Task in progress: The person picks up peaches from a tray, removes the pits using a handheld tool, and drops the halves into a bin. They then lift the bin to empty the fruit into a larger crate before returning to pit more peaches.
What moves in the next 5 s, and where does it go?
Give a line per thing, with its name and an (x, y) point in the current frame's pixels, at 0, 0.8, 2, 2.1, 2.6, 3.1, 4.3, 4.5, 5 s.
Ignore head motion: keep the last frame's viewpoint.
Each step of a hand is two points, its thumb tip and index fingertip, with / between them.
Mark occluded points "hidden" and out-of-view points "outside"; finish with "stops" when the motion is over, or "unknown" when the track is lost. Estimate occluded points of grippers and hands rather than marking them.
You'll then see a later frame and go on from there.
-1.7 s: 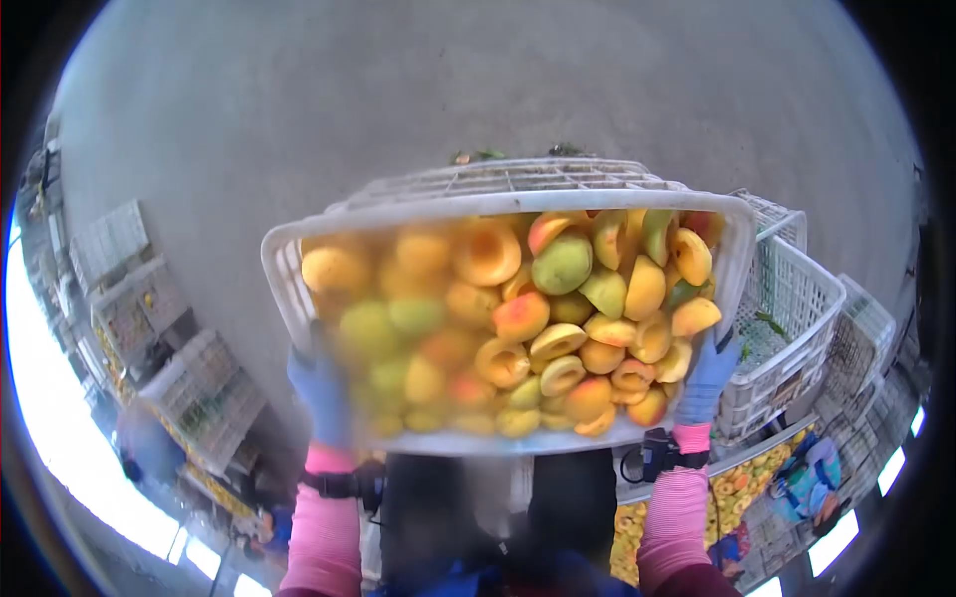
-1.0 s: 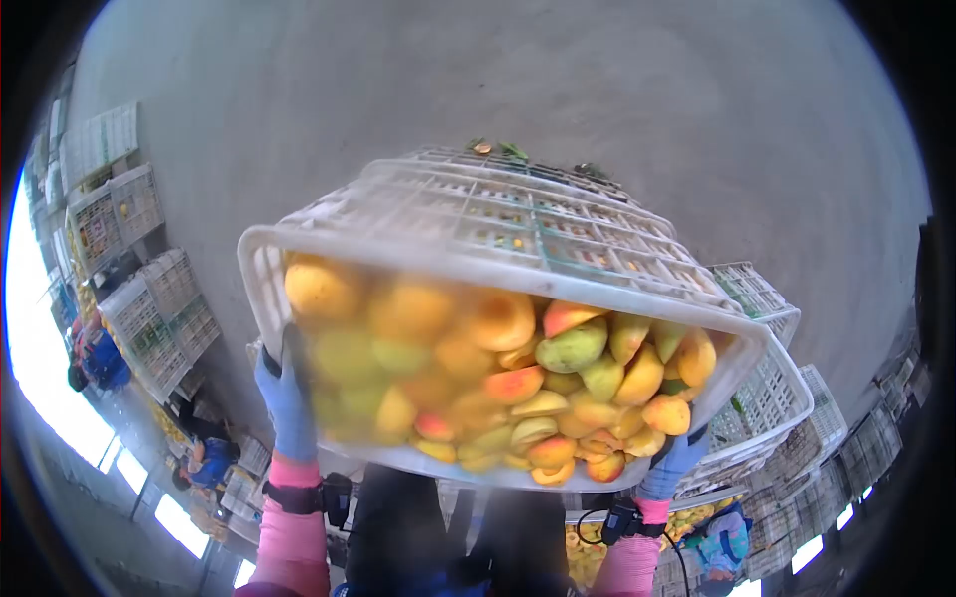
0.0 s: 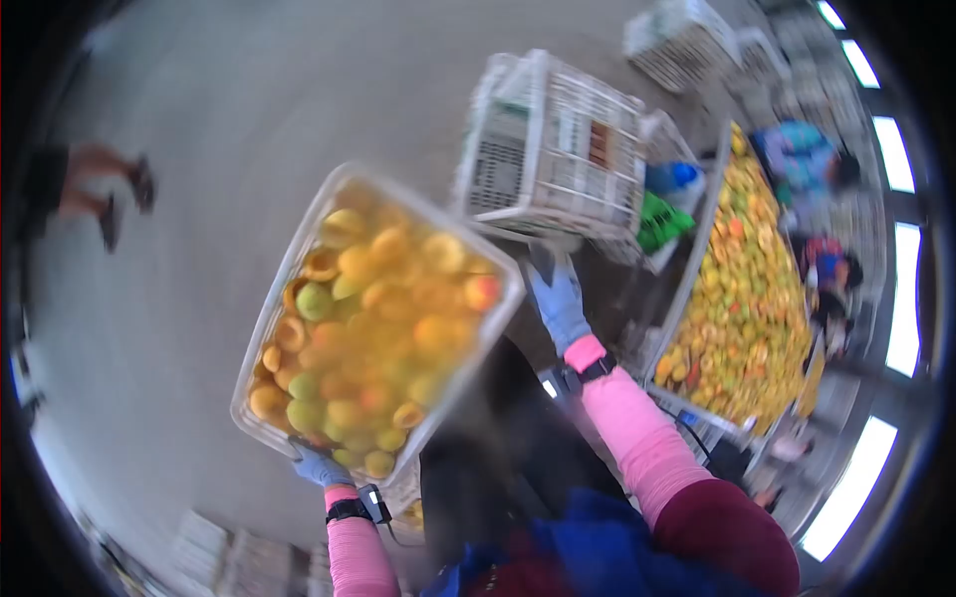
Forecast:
white crate full of peach halves: (376, 328) (356, 327) stops
empty white crate with brown label: (560, 152) (560, 152) (600, 167) (637, 177) (700, 311) (575, 386) (538, 407) (540, 397) (540, 397)
left hand: (289, 437)/(302, 436) (569, 340)/(541, 335) (629, 147)/(611, 144) (685, 168)/(665, 158) (779, 374)/(758, 348) (652, 435)/(624, 433) (633, 416)/(628, 414) (670, 427)/(663, 421) (680, 433)/(676, 425)
right hand: (527, 268)/(537, 247) (583, 516)/(582, 507) (645, 507)/(632, 506) (643, 514)/(630, 512) (640, 536)/(632, 535) (661, 515)/(657, 515) (702, 471)/(697, 470) (680, 471)/(676, 467) (608, 494)/(603, 490)

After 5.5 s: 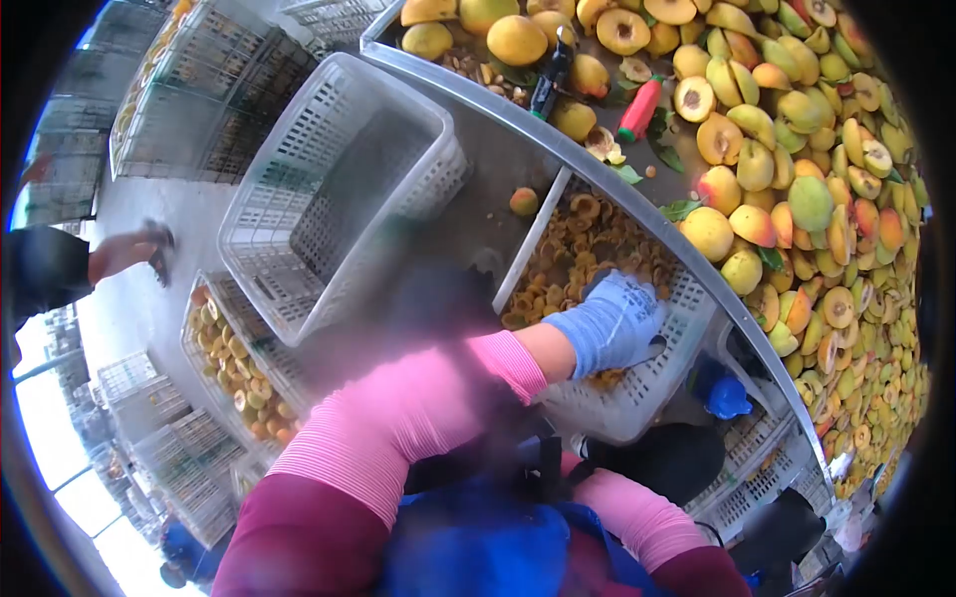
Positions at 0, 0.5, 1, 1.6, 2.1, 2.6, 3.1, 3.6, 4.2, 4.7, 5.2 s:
white crate of peach pits: (597, 284) (597, 284) (597, 284) (597, 284) (597, 284) (597, 284) (592, 324) (584, 368) (582, 331) (622, 356) (635, 334)
yellow-red peach half: (523, 201) (523, 201) (511, 204) (497, 208) (465, 195) (392, 199) stops
left hand: (653, 347)/(651, 312) (618, 422)/(633, 375) (493, 205)/(476, 160) (542, 248)/(552, 198) (523, 255)/(517, 206) (536, 251)/(523, 217) (611, 292)/(620, 255) (642, 301)/(663, 296) (654, 353)/(664, 322) (557, 508)/(578, 486) (619, 442)/(633, 417)
right hand: (489, 410)/(490, 396) (525, 351)/(528, 335) (413, 138)/(414, 134) (464, 204)/(474, 190) (409, 194)/(413, 169) (427, 229)/(413, 213) (598, 325)/(592, 312) (639, 331)/(629, 323) (620, 351)/(620, 344) (606, 464)/(616, 443) (654, 444)/(661, 418)

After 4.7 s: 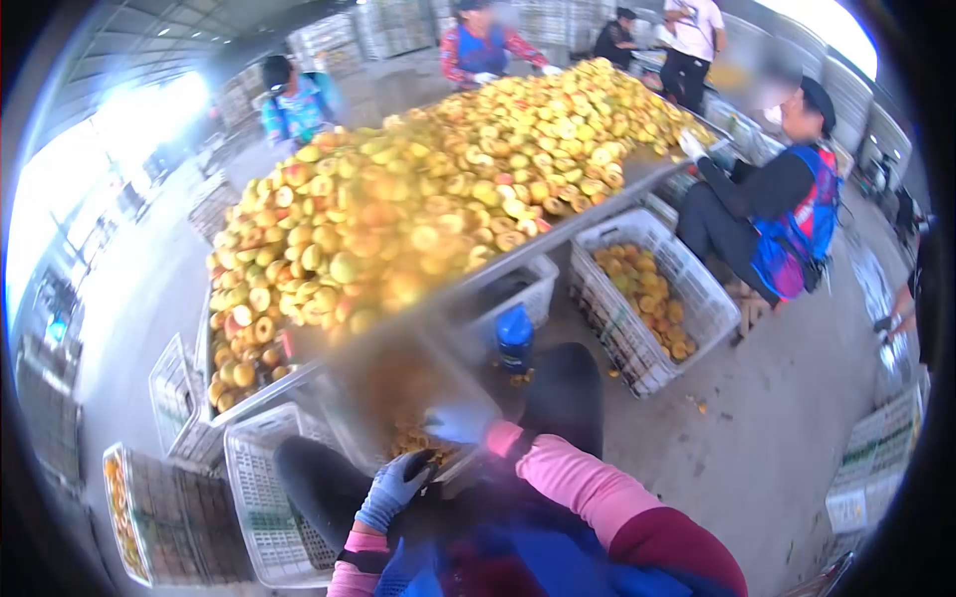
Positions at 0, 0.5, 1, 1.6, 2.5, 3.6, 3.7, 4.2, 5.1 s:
red-handled pitting tool: (287, 345) (287, 345) (287, 345) (287, 345) (287, 345) (287, 345) (287, 345) (284, 349) (387, 406)
left hand: (426, 470)/(422, 452) (394, 417)/(391, 406) (357, 187)/(351, 163) (347, 185)/(343, 179) (286, 266)/(274, 258) (264, 373)/(263, 367) (257, 380)/(258, 374) (297, 357)/(281, 361) (377, 438)/(392, 432)
right hand: (423, 432)/(424, 423) (388, 396)/(389, 389) (397, 161)/(404, 149) (376, 164)/(376, 156) (322, 230)/(321, 224) (468, 267)/(463, 256) (469, 267)/(464, 255) (432, 283)/(428, 275) (377, 398)/(370, 399)

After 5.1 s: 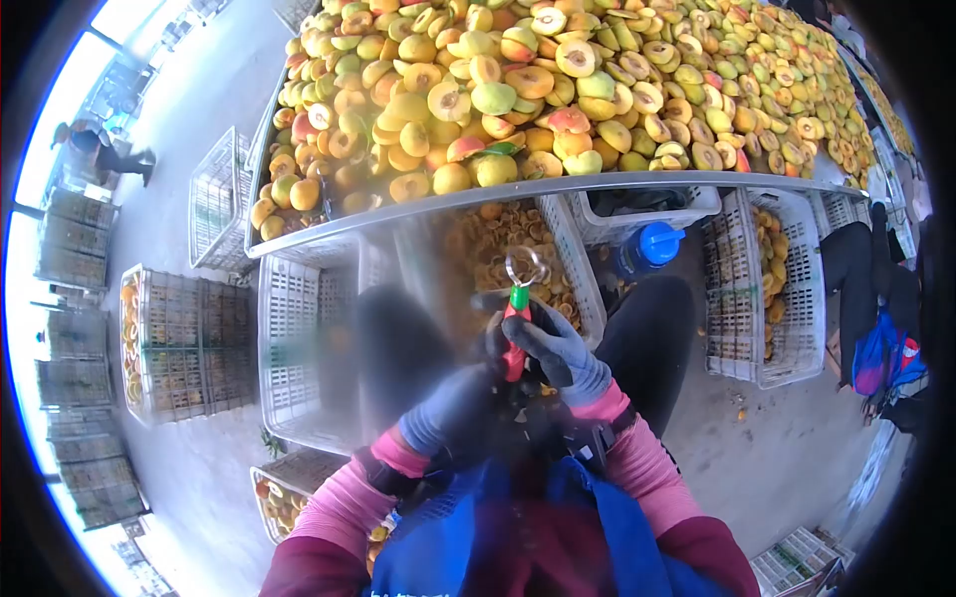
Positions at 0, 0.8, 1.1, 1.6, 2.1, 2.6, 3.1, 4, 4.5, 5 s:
red-handled pitting tool: (517, 325) (559, 324) (550, 322) (586, 313) (582, 291) (545, 307) (525, 332) (507, 371) (510, 393) (504, 385)
yellow peach half: (400, 112) (400, 112) (400, 112) (405, 113) (534, 273) (484, 306) (490, 322) (496, 336) (496, 340) (348, 333)
left hand: (491, 370)/(508, 360) (539, 390)/(539, 371) (524, 400)/(523, 400) (464, 125)/(435, 99) (521, 281)/(544, 231) (484, 287)/(489, 280) (495, 324)/(477, 293) (477, 328)/(483, 317) (494, 336)/(497, 322) (367, 325)/(340, 316)
right hand: (517, 322)/(497, 308) (551, 311)/(550, 312) (539, 313)/(540, 316) (587, 300)/(578, 303) (587, 279)/(572, 278) (528, 321)/(529, 305) (512, 342)/(514, 324) (502, 378)/(509, 364) (514, 371)/(492, 398) (508, 361)/(494, 377)

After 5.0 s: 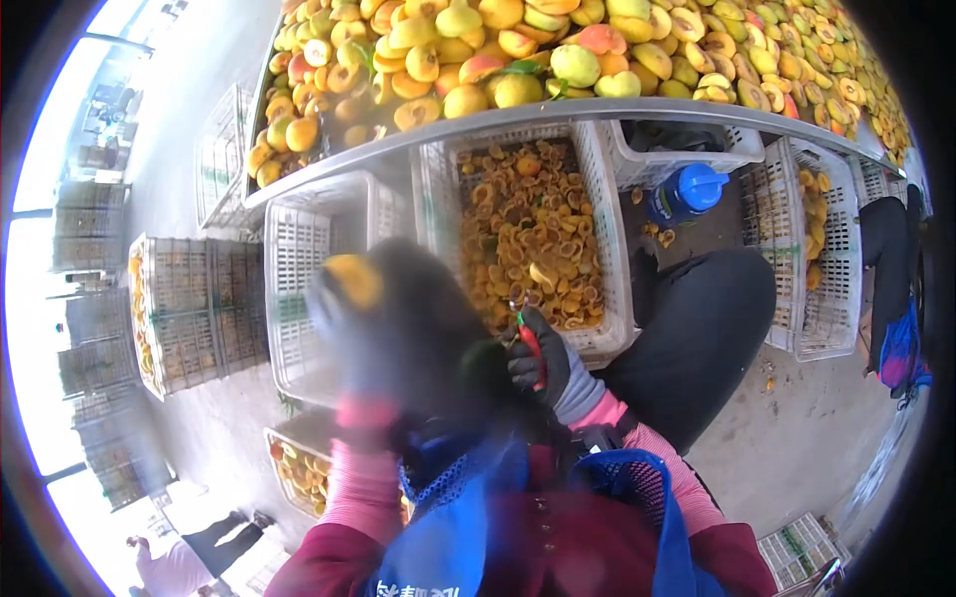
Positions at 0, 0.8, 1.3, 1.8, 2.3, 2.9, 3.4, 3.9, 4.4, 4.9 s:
red-handled pitting tool: (529, 340) (582, 271) (581, 254) (561, 263) (529, 307) (538, 309) (536, 338) (525, 335) (524, 307) (579, 253)
yellow-orange peach half: hidden (418, 104) (453, 151) (516, 259) (503, 265) (516, 271) (516, 280) (514, 288) (422, 252) (341, 221)
left hand: (366, 270)/(337, 262) (492, 102)/(460, 74) (511, 146)/(490, 83) (506, 240)/(514, 234) (488, 266)/(499, 261) (510, 277)/(507, 262) (517, 273)/(515, 258) (483, 267)/(515, 272) (399, 137)/(380, 120) (523, 168)/(500, 140)
right hand: (534, 311)/(517, 330) (574, 265)/(567, 259) (576, 245)/(555, 249) (544, 268)/(535, 253) (518, 317)/(524, 297) (530, 317)/(531, 302) (537, 316)/(523, 346) (531, 308)/(522, 343) (533, 286)/(514, 314) (567, 259)/(557, 263)

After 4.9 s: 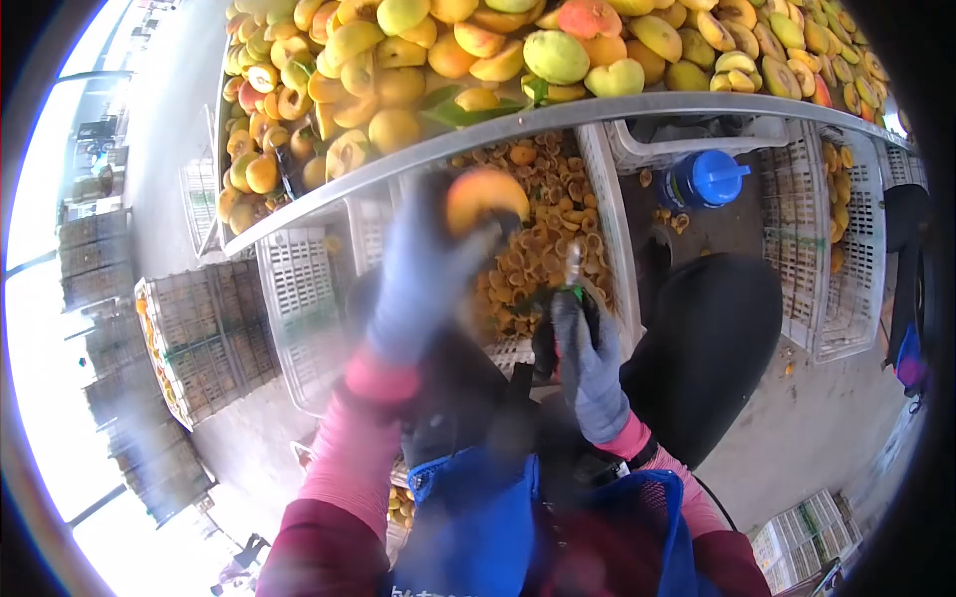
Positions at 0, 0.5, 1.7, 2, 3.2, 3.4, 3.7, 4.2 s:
red-handled pitting tool: (572, 301) (565, 305) (542, 353) (537, 375) (555, 328) (516, 331) (296, 131) (289, 129)
red-blushed peach half: (487, 201) (502, 318) (507, 350) (516, 346) hidden hidden hidden hidden
left hand: (492, 224)/(462, 184) (501, 325)/(484, 294) (508, 350)/(503, 330) (505, 337)/(509, 325) (533, 234)/(519, 189) (480, 270)/(501, 259) (221, 131)/(223, 123) (476, 319)/(478, 292)
right hand: (557, 312)/(548, 312) (533, 340)/(535, 312) (526, 385)/(524, 363) (534, 384)/(508, 393) (551, 316)/(533, 322) (529, 335)/(514, 318) (546, 318)/(521, 299) (503, 406)/(482, 381)

